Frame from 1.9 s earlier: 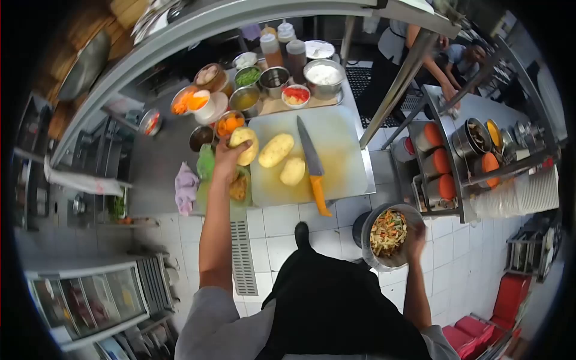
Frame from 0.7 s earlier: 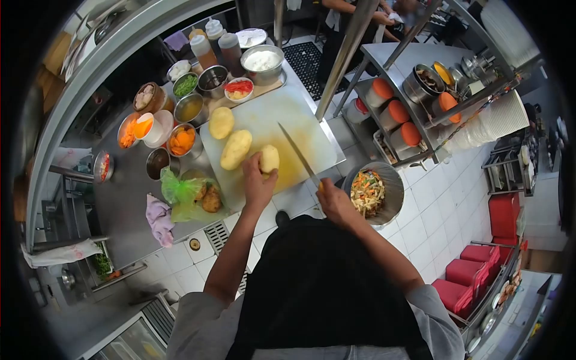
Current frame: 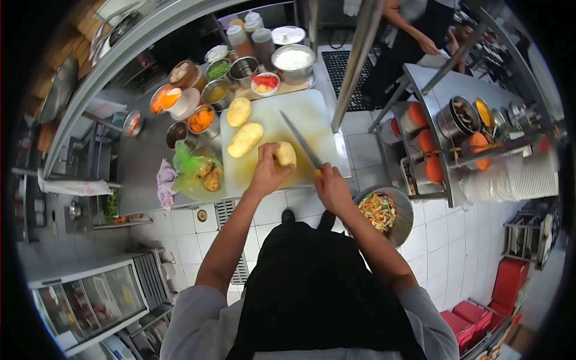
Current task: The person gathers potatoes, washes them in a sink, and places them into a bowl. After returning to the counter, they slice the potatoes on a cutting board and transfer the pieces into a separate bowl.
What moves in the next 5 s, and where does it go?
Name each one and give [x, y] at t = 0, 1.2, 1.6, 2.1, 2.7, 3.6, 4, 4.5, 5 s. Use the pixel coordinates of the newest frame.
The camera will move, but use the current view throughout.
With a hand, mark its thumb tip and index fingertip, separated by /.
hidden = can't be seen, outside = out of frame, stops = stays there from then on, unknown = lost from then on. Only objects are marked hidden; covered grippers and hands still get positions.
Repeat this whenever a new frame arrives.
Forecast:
medium round peeled potato: [239, 112] [239, 112] [224, 132] [202, 163] [120, 241] [83, 212] [87, 211] [83, 207] [83, 207]
long peeled potato: [246, 139] [272, 125] [263, 113] [221, 158] [118, 235] [81, 207] [79, 186] [75, 161] [74, 162]
small peeled potato: [285, 155] [209, 146] [240, 114] [184, 181] [113, 256] [80, 219] stops
left hand: [291, 169]/[280, 145] [206, 133]/[213, 130] [239, 101]/[239, 101] [178, 171]/[187, 160] [108, 252]/[112, 241] [77, 215]/[79, 213] [84, 216]/[82, 218] [72, 190]/[71, 190] [78, 170]/[80, 168]
right hand: [317, 179]/[323, 171] [266, 115]/[265, 113] [264, 97]/[256, 102] [213, 138]/[209, 145] [110, 228]/[117, 232] [77, 205]/[81, 209] [76, 186]/[79, 188] [76, 160]/[75, 158] [76, 168]/[77, 167]

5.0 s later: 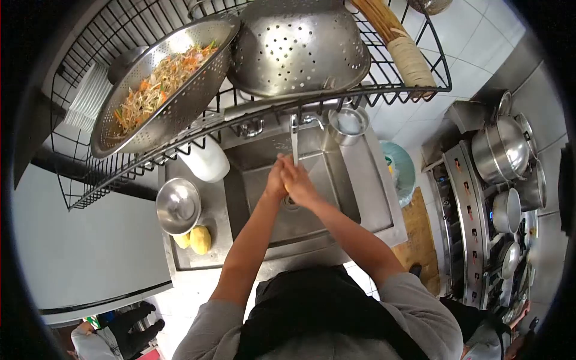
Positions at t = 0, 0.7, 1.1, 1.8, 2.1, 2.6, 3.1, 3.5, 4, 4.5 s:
long peeled potato: [302, 143] [295, 157] [293, 165] [288, 157] [297, 169] [308, 169] [302, 164] [296, 169] [304, 168] [302, 170]
round perforated steel colander: [299, 47] [299, 47] [299, 47] [299, 47] [299, 47] [293, 39] [297, 25] outside [306, 3] [395, 59]
left hand: [283, 158]/[292, 154] [281, 145]/[296, 148] [284, 147]/[300, 152] [288, 143]/[299, 146] [292, 149]/[303, 153] [302, 144]/[309, 151] [295, 142]/[309, 149] [290, 143]/[304, 146] [296, 143]/[305, 146] [293, 148]/[305, 151]
right hand: [287, 168]/[289, 156] [294, 159]/[302, 143] [290, 145]/[297, 137] [284, 180]/[286, 158] [343, 178]/[336, 166] [263, 87]/[225, 18] [302, 65]/outside [317, 11]/outside [395, 47]/outside [483, 110]/[520, 75]

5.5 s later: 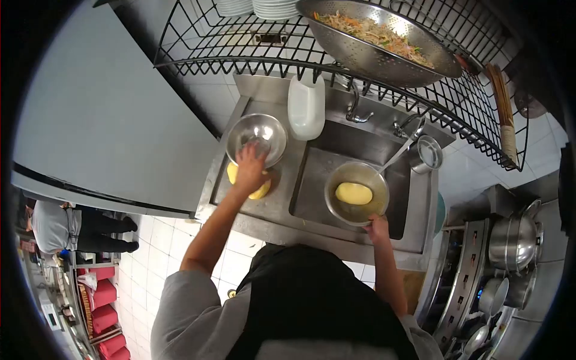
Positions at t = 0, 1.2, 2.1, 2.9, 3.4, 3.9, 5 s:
medium round peeled potato: [258, 186] [278, 190] [389, 164] [387, 170] [383, 152] [386, 159] [288, 165]
long peeled potato: [354, 193] [275, 167] stops
round perforated steel colander: [356, 193] [273, 167] stops
left hand: [275, 172]/[273, 149] [274, 179]/[281, 169] [385, 144]/[394, 152] [391, 147]/[396, 157] [382, 137]/[392, 142] [383, 141]/[392, 150] [235, 180]/[230, 158]
right hand: [369, 214]/[368, 209] [347, 169]/[339, 166] [395, 153]/[390, 150] [394, 150]/[391, 149] [386, 149]/[393, 140] [385, 152]/[390, 146] [293, 148]/[291, 146]

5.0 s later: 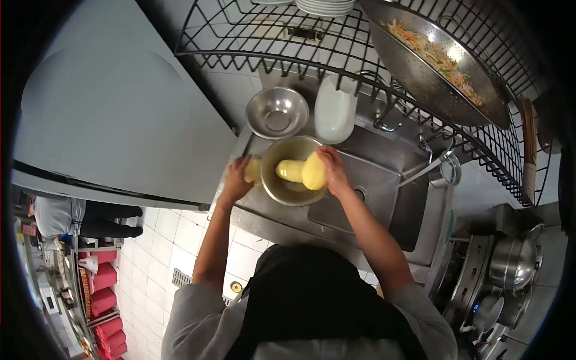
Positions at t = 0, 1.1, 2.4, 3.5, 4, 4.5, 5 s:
medium round peeled potato: [314, 171] [292, 188] [292, 188] [292, 188] [292, 188] [292, 188] [298, 194]
small peeled potato: [252, 170] [394, 173] [423, 175] [405, 183] [355, 166] [281, 168] [285, 178]
left hand: [254, 179]/[251, 156] [398, 167]/[395, 162] [418, 165]/[422, 168] [411, 166]/[415, 170] [357, 150]/[353, 148] [266, 171]/[254, 160] [280, 200]/[281, 196]
right hand: [320, 153]/[318, 150] [412, 178]/[414, 167] [420, 174]/[425, 166] [417, 171]/[412, 166] [396, 171]/[390, 170] [427, 166]/[423, 164] [430, 163]/[430, 160]

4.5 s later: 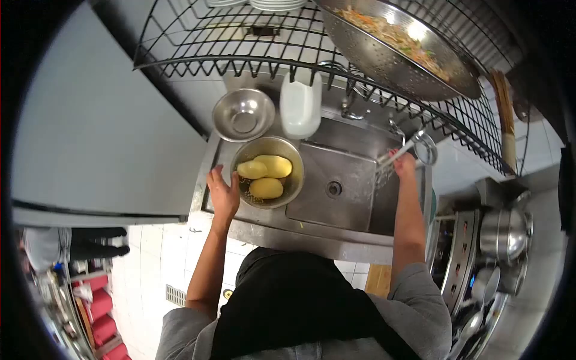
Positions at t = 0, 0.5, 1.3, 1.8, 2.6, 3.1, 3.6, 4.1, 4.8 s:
medium round peeled potato: [265, 188] [272, 194] [299, 223] [264, 226] [140, 285] [141, 351] outside outside outside
long peeled potato: [274, 166] [277, 170] [308, 195] [276, 201] [124, 275] [128, 350] outside outside outside
small peeled potato: [252, 169] [258, 179] [281, 206] [249, 204] [127, 290] outside outside outside outside
round perforated steel colander: [267, 172] [274, 176] [300, 204] [270, 207] [128, 279] [132, 352] outside outside outside
chrome faucet handle: [396, 128] [396, 128] [397, 125] [404, 185] hidden hidden hidden hidden hidden
left hand: [237, 174]/[224, 165] [255, 202]/[256, 197] [274, 232]/[275, 227] [239, 232]/[243, 227] outside outside outside outside outside
right hand: [402, 150]/[397, 148] [404, 146]/[404, 143] [400, 126]/[398, 126] [321, 198]/[310, 193] [124, 274]/[125, 272] [122, 340]/[126, 341] outside outside outside

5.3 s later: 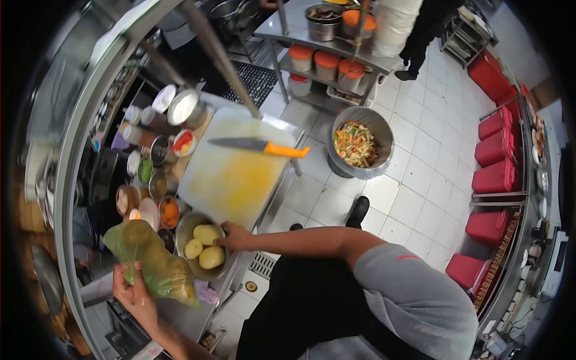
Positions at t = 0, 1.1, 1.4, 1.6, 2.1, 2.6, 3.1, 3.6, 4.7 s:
orange-handled chef's knife: [258, 145] [258, 145] [258, 145] [258, 145] [258, 145] [258, 145] [258, 145] [250, 148] [374, 135]
green plastic bag of potatoes: [151, 261] [323, 106] [316, 98] [318, 100] [321, 95] stops
light purple cloth: [205, 292] [205, 292] [205, 292] [205, 292] [205, 292] [205, 292] [205, 292] [200, 274] [277, 143]
left hand: [137, 263]/[136, 267] [319, 100]/[318, 99] [312, 92]/[312, 90] [313, 90]/[314, 87] [319, 97]/[321, 91] [364, 160]/[357, 149] [251, 289]/[244, 289] [215, 280]/[201, 276] [281, 159]/[280, 152]
right hand: [216, 241]/[220, 226] [352, 182]/[346, 178] [337, 180]/[331, 180] [337, 178]/[332, 180] [343, 188]/[339, 186] [379, 200]/[380, 195] [327, 157]/[322, 150] [279, 154]/[273, 143] [396, 162]/[396, 153]

